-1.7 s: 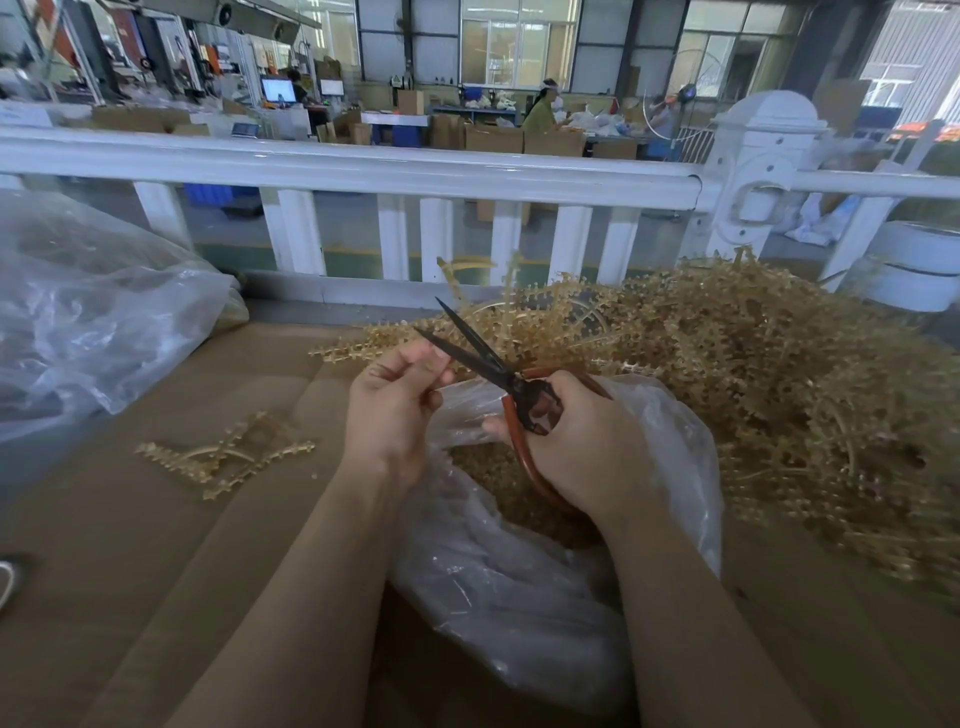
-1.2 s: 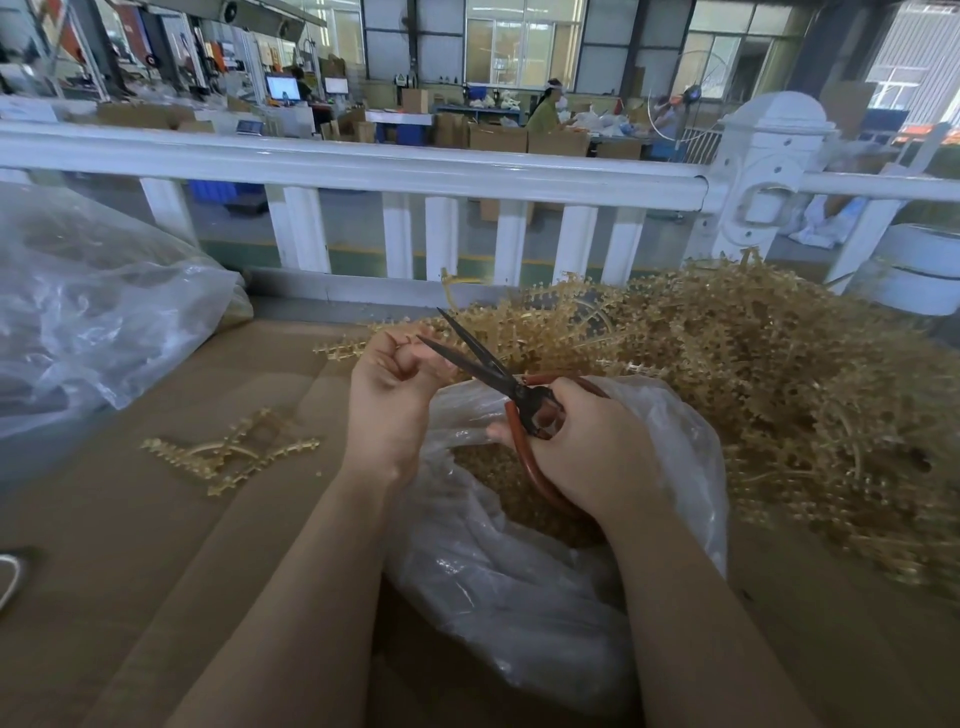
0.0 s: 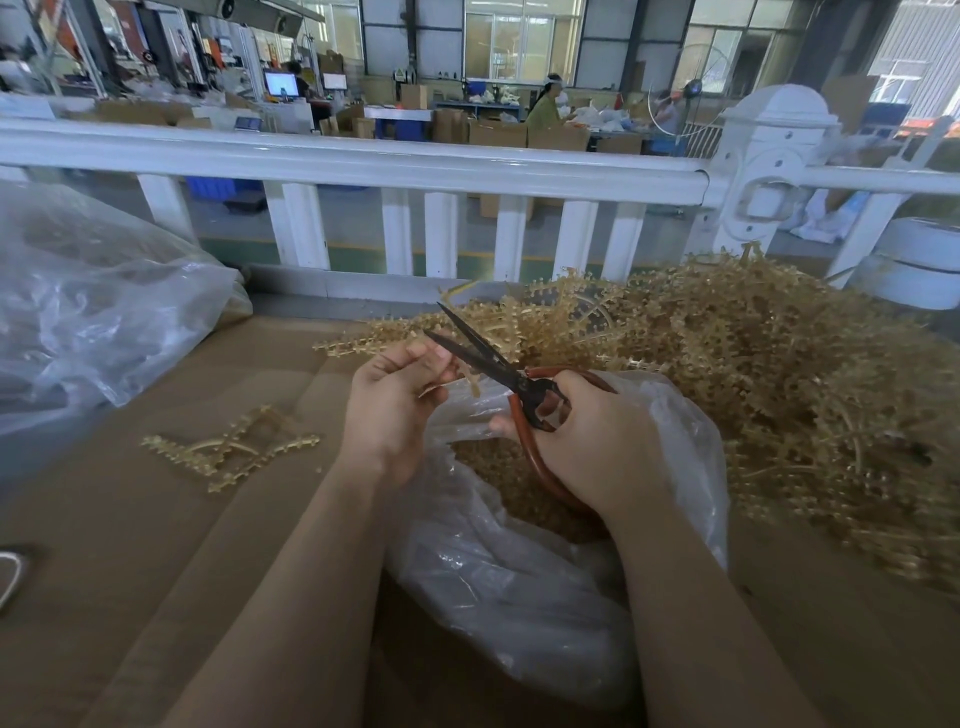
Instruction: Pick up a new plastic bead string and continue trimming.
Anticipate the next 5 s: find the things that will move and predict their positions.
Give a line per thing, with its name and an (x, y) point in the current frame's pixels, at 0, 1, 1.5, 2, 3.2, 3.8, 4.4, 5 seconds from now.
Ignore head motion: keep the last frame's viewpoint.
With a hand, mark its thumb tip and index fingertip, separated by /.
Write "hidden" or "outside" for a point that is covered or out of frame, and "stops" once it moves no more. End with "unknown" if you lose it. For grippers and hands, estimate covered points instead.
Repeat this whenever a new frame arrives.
red-handled scissors: (525, 387) (526, 392) (527, 390) (531, 388) (531, 387) (530, 386) (517, 396) (575, 347)
gold plastic bead string: (465, 342) (490, 368) (498, 374) (499, 371) (493, 367) (491, 365) (411, 364) (506, 358)
left hand: (449, 356)/(452, 362) (471, 374)/(473, 374) (481, 373)/(483, 377) (467, 362)/(477, 368) (454, 356)/(476, 351) (458, 359)/(483, 356) (382, 348)/(390, 339) (466, 344)/(488, 354)
right hand: (488, 415)/(527, 403) (487, 420)/(555, 432) (489, 417)/(560, 434) (494, 417)/(558, 430) (493, 415)/(534, 409) (495, 411)/(539, 416) (484, 425)/(513, 421) (549, 357)/(529, 382)

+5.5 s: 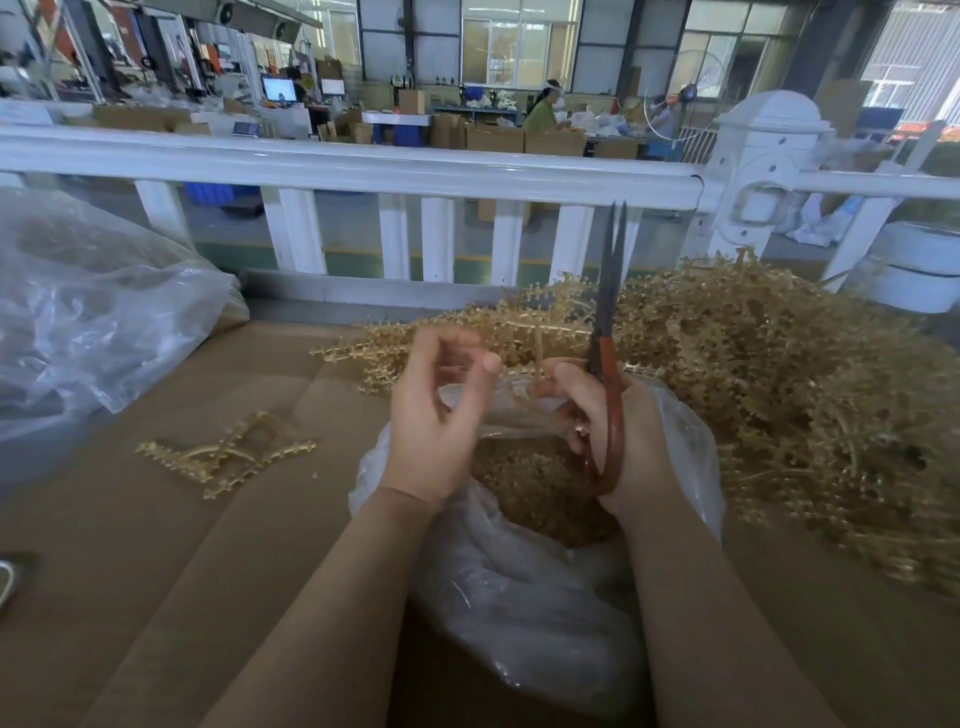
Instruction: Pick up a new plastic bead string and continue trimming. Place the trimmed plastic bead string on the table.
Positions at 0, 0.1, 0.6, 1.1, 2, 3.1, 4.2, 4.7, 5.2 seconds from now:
red-handled scissors: (603, 339) (617, 335) (613, 335) (617, 335) (532, 388) (532, 389) (619, 330) (581, 339) (591, 340)
gold plastic bead string: (525, 353) (521, 341) (517, 344) (510, 355) (237, 376) (227, 416) stops
gold plastic bead string: hidden hidden hidden hidden hidden (405, 371) (535, 367) (517, 352) (486, 346)
left hand: (493, 352)/(486, 349) (459, 335)/(459, 348) (483, 348)/(498, 375) (484, 356)/(484, 365) (230, 388)/(258, 394) (404, 362)/(397, 363) (514, 362)/(483, 384) (500, 361)/(508, 362) (465, 340)/(469, 350)
right hand: (557, 364)/(547, 370) (570, 358)/(552, 363) (560, 363)/(545, 361) (567, 358)/(547, 356) (522, 395)/(555, 431) (525, 394)/(546, 421) (568, 375)/(557, 360) (543, 377)/(534, 368) (538, 379)/(553, 382)

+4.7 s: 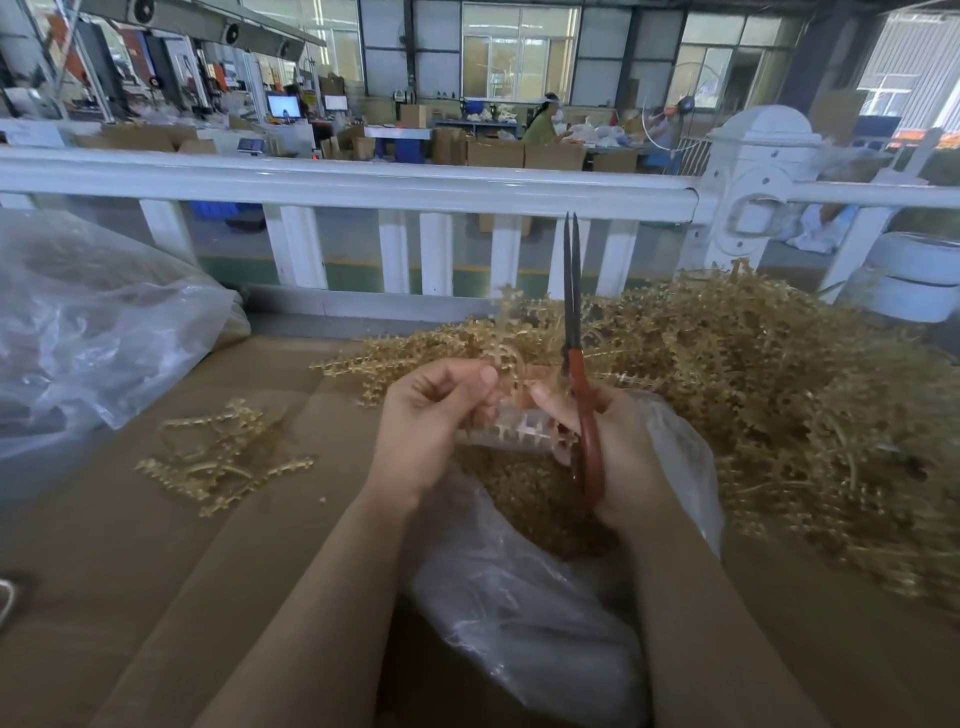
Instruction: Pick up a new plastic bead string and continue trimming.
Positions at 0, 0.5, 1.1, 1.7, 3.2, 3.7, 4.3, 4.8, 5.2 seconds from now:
red-handled scissors: (573, 354) (582, 355) (614, 341) (610, 343) (523, 393) stops
gold plastic bead string: (510, 368) (479, 362) (493, 373) (484, 350) (451, 337) stops
left hand: (492, 377)/(501, 377) (458, 355)/(462, 366) (538, 420)/(499, 357) (452, 345)/(463, 359) (466, 365)/(460, 356) (465, 368)/(458, 355) (465, 368)/(472, 361) (468, 370)/(475, 369) (464, 367)/(469, 370)
right hand: (535, 392)/(527, 383) (531, 394)/(546, 397) (553, 382)/(566, 375) (558, 380)/(556, 377) (488, 425)/(537, 414) (493, 423)/(535, 420) (493, 422)/(539, 426) (492, 426)/(544, 434) (490, 429)/(542, 442)

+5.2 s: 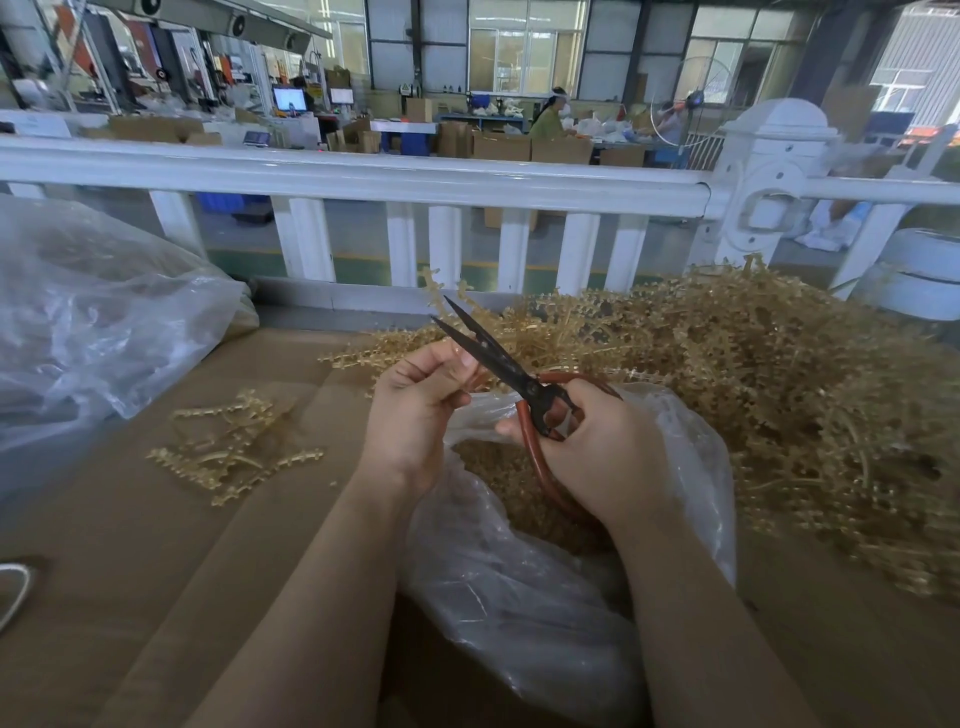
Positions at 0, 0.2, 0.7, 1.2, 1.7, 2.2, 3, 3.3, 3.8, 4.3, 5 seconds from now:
red-handled scissors: (534, 392) (534, 390) (536, 391) (548, 369) (560, 362) (550, 372) (534, 389) (537, 388) (538, 389) (535, 394) (549, 371)
gold plastic bead string: (465, 333) (466, 333) (472, 335) (509, 365) (522, 374) (501, 373) (482, 354) (485, 355) (486, 356) (492, 379) (508, 380)
left hand: (476, 360)/(481, 362) (475, 364)/(477, 367) (482, 364)/(489, 361) (505, 382)/(508, 382) (526, 397)/(525, 390) (495, 365)/(498, 378) (475, 359)/(491, 368) (477, 359)/(484, 353) (476, 356)/(483, 358) (486, 381)/(487, 376) (514, 389)/(508, 377)
right hand: (502, 422)/(553, 435) (503, 419)/(556, 431) (501, 421)/(552, 430) (516, 392)/(533, 413) (523, 395)/(527, 400) (514, 404)/(541, 396) (502, 417)/(551, 417) (503, 413)/(559, 424) (503, 413)/(552, 420) (508, 414)/(557, 429) (524, 399)/(532, 404)

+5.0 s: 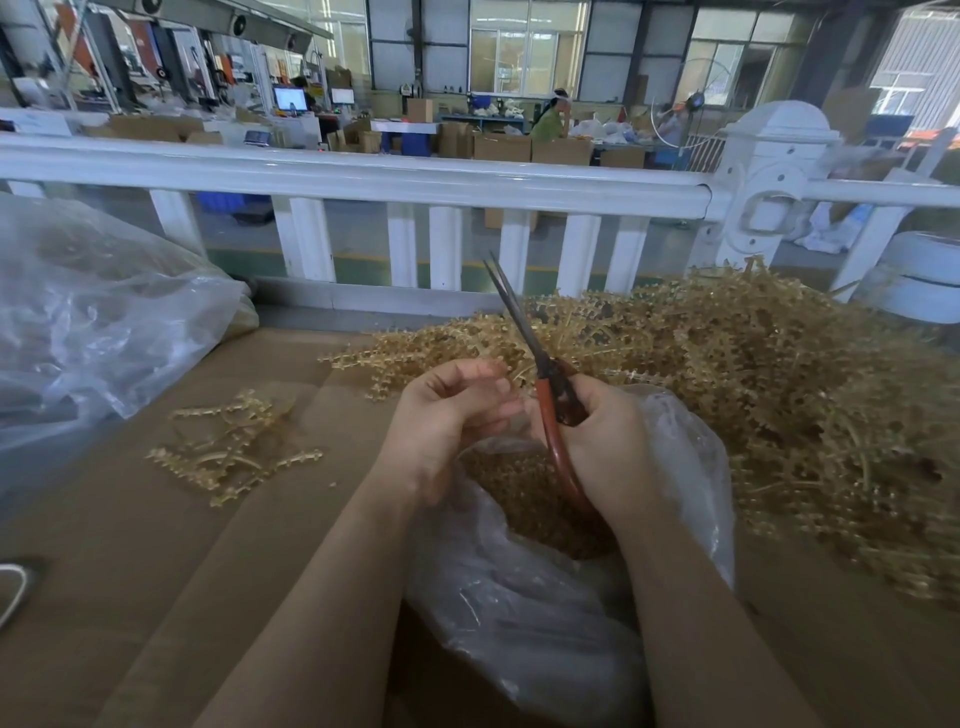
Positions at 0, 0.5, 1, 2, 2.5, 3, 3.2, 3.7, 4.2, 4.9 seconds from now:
red-handled scissors: (547, 372) (535, 392) (532, 396) (535, 399) (536, 401) (534, 397) (537, 396) (538, 396) (539, 396) (574, 358)
gold plastic bead string: (507, 381) (482, 369) (481, 367) (476, 360) (476, 363) (481, 365) (483, 364) (488, 363) (490, 363) (498, 373)
left hand: (513, 390)/(507, 378) (478, 373)/(477, 379) (477, 376)/(479, 383) (477, 386)/(480, 371) (456, 360)/(471, 361) (462, 365)/(473, 372) (468, 367)/(477, 374) (472, 371)/(483, 380) (475, 370)/(489, 371) (459, 356)/(469, 349)
right hand: (523, 400)/(531, 405) (496, 427)/(547, 412) (496, 427)/(552, 428) (500, 425)/(558, 435) (498, 421)/(552, 430) (497, 426)/(546, 428) (497, 425)/(547, 424) (499, 424)/(545, 420) (500, 423)/(548, 422) (530, 385)/(549, 406)

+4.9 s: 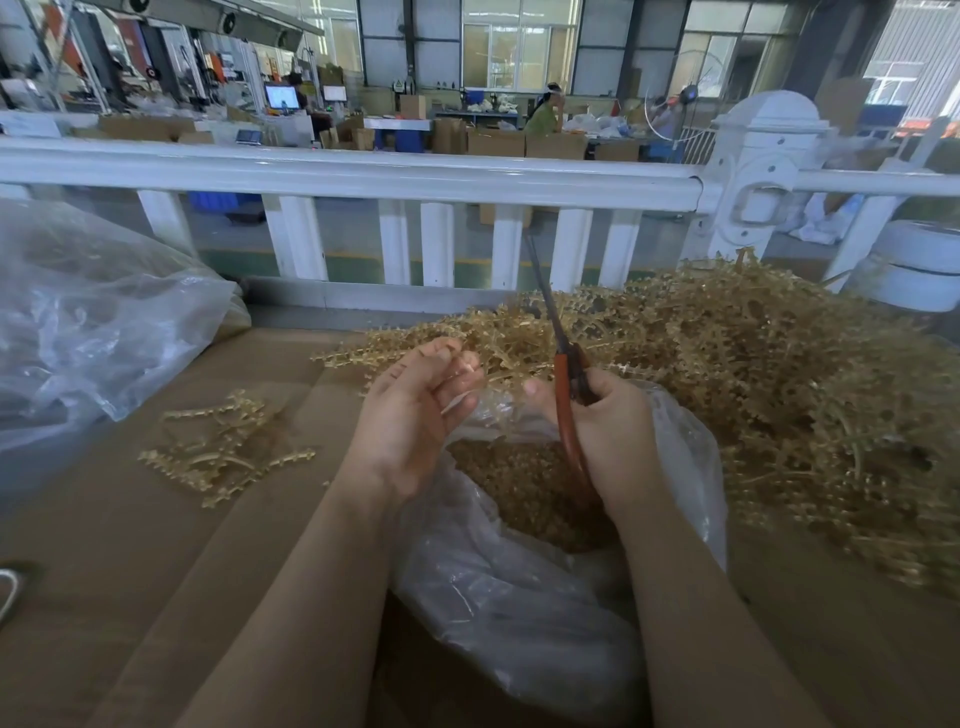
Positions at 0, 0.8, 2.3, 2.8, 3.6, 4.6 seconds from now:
red-handled scissors: (566, 353) (580, 344) (535, 373) (527, 386) (547, 364) (524, 388)
gold plastic bead string: (489, 369) (507, 383) (456, 340) (464, 340) (459, 327) (459, 350)
left hand: (450, 353)/(459, 346) (528, 407)/(512, 393) (472, 361)/(472, 347) (468, 357)/(473, 349) (460, 355)/(461, 346) (461, 363)/(456, 375)
right hand: (521, 380)/(541, 401) (527, 389)/(542, 381) (492, 412)/(535, 400) (492, 416)/(534, 408) (515, 394)/(543, 413) (491, 420)/(529, 409)

